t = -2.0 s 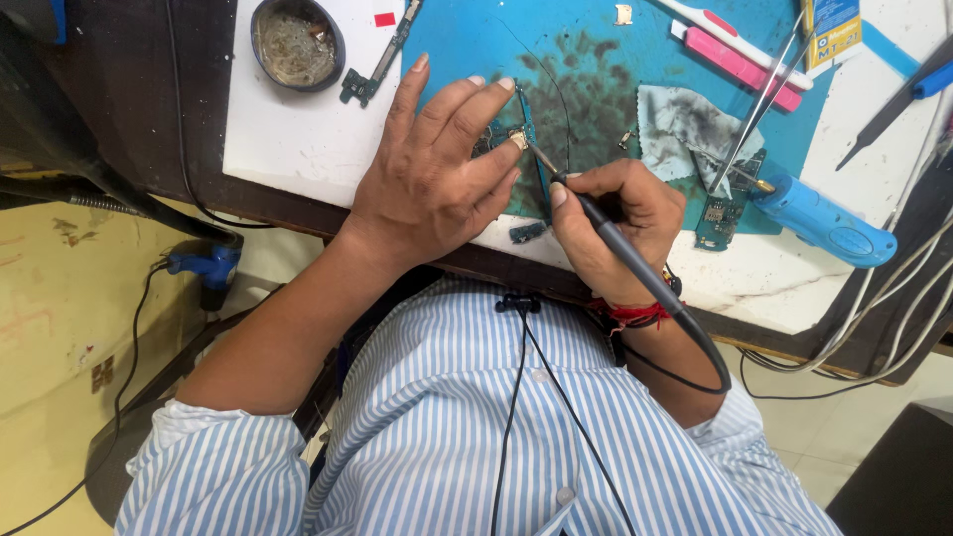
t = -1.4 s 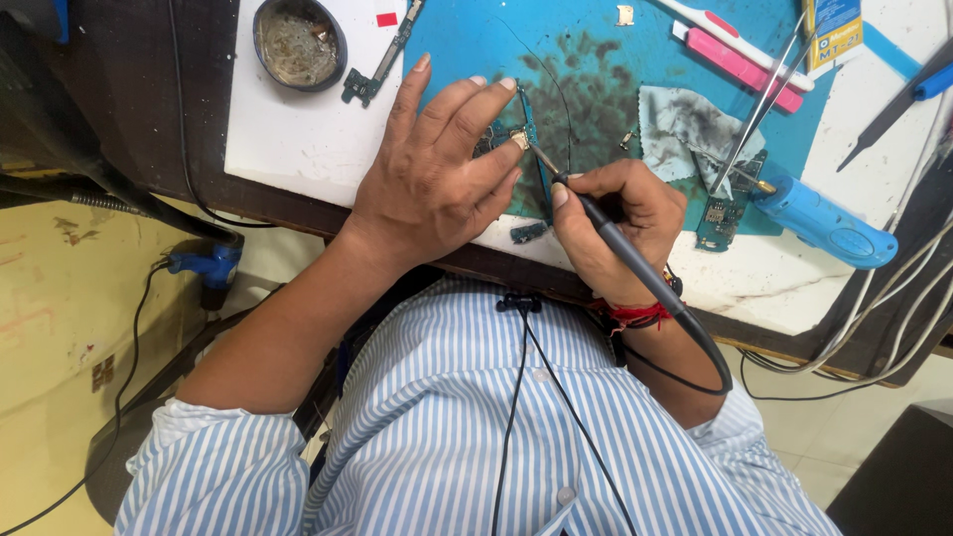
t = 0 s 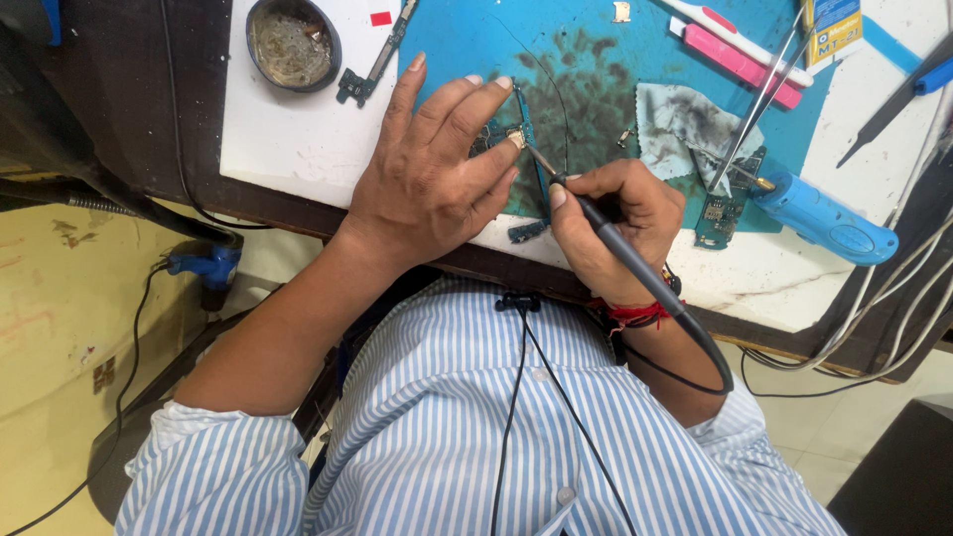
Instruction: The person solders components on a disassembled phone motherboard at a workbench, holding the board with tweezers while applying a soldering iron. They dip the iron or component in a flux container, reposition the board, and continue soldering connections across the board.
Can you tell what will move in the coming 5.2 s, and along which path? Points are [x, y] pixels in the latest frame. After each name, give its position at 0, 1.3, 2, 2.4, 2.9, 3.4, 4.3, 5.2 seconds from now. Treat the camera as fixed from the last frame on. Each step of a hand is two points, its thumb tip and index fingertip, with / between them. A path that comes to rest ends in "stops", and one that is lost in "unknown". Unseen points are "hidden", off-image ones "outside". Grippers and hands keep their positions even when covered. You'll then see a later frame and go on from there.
right hand: [561, 185]/[579, 186] [560, 186]/[579, 187] [560, 188]/[578, 189] [562, 187]/[580, 187] [561, 186]/[579, 187] [571, 183]/[588, 181] [561, 198]/[580, 193] [560, 207]/[579, 202]

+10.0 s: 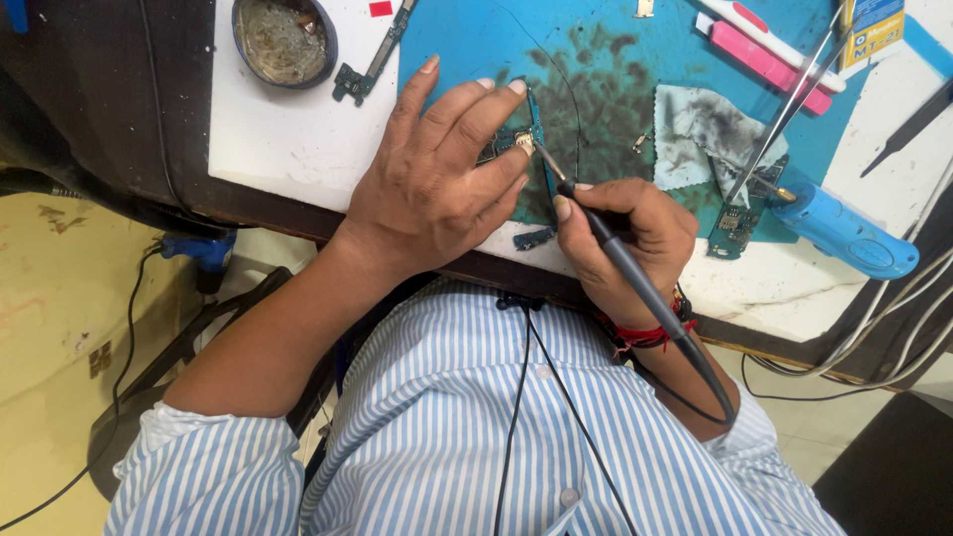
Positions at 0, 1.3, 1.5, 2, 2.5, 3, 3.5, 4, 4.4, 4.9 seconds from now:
grey corded soldering iron: [610, 243] [609, 234] [608, 235] [609, 227] [606, 218] [607, 217] [609, 217] [628, 217] [658, 223] [690, 233]
left hand: [516, 177]/[509, 153] [517, 177]/[509, 156] [517, 175]/[510, 152] [515, 168]/[508, 145] [513, 163]/[506, 139] [515, 160]/[506, 140] [515, 162]/[507, 142] [512, 160]/[505, 129] [496, 152]/[488, 75] [487, 145]/[490, 67]
right hand: [565, 199]/[582, 196] [560, 194]/[584, 182] [562, 192]/[586, 183] [563, 185]/[584, 174] [558, 176]/[580, 167] [560, 174]/[582, 165] [562, 175]/[584, 167] [584, 172]/[609, 158] [619, 166]/[638, 164] [644, 169]/[658, 181]

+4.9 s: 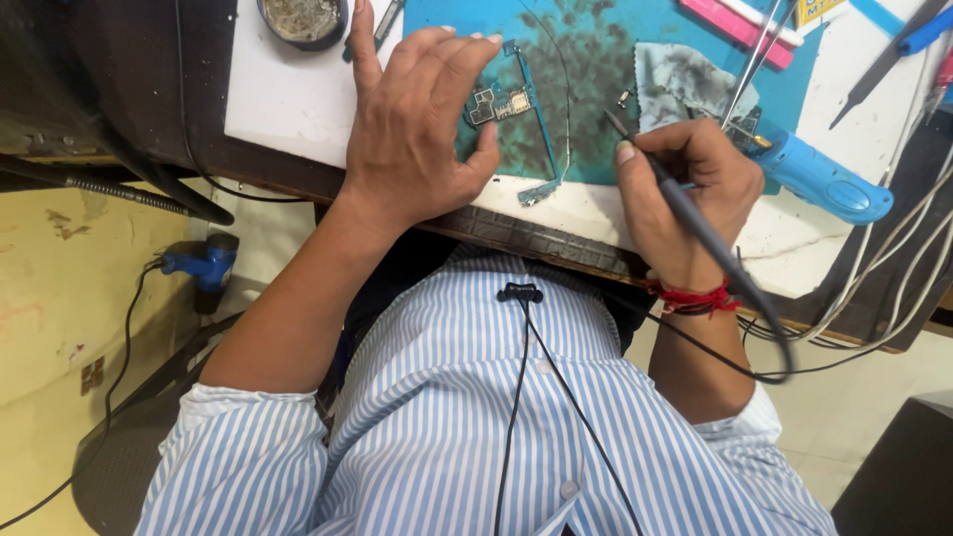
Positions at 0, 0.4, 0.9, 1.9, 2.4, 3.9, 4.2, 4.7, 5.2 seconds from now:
grey corded soldering iron: [679, 201] [672, 201] [653, 204] [659, 209] [655, 211] [640, 221] [623, 234] [615, 238] [616, 237]
blue-green L-shaped phone motherboard: [502, 106] [505, 95] [506, 116] [536, 127] [535, 123] [539, 129] [539, 134] stops
left hand: [484, 128]/[485, 48] [505, 126]/[461, 45] [500, 155]/[479, 71] [564, 161]/[553, 78] [528, 189]/[535, 84] [537, 191]/[525, 82] [532, 202]/[507, 147] [530, 199]/[509, 156] [533, 198]/[513, 155]
right hand: [631, 143]/[645, 154] [635, 146]/[651, 151] [620, 158]/[640, 149] [625, 163]/[644, 156] [623, 166]/[643, 154] [602, 173]/[620, 165] [574, 185]/[596, 184] [567, 194]/[588, 194] [566, 191]/[588, 194]

